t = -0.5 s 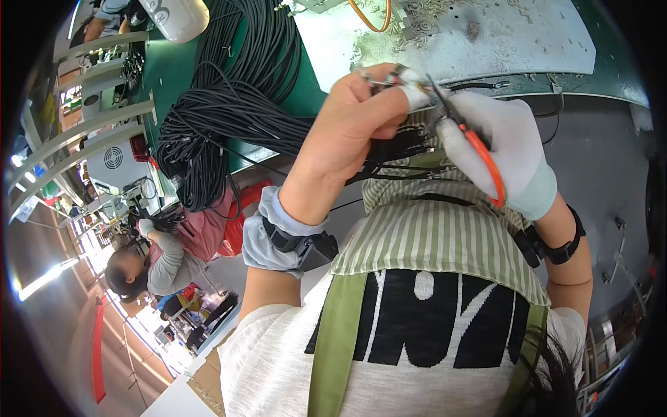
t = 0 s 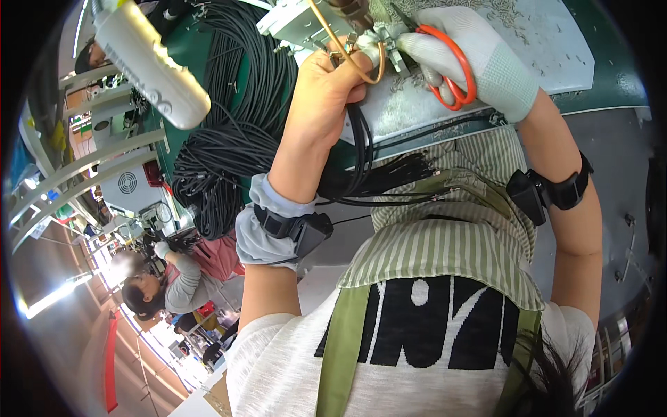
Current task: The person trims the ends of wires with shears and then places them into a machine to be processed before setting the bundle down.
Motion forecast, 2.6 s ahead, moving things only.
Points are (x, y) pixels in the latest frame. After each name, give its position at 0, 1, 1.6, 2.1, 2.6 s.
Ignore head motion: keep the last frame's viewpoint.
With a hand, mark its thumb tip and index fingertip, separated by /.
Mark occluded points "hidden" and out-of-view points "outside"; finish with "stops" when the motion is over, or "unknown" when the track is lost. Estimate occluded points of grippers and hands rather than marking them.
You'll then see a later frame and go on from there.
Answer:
orange-handled shears: (438, 54) (437, 66) (476, 157) (482, 197) (485, 201)
small bunch of black cables with metal ends: (352, 94) (347, 92) (340, 125) (363, 173) (367, 174)
left hand: (367, 53)/(362, 61) (388, 73)/(381, 63) (373, 134)/(366, 119) (387, 178)/(394, 162) (392, 182)/(396, 164)
right hand: (404, 40)/(431, 63) (402, 53)/(417, 69) (457, 158)/(454, 171) (457, 207)/(469, 218) (457, 208)/(469, 218)

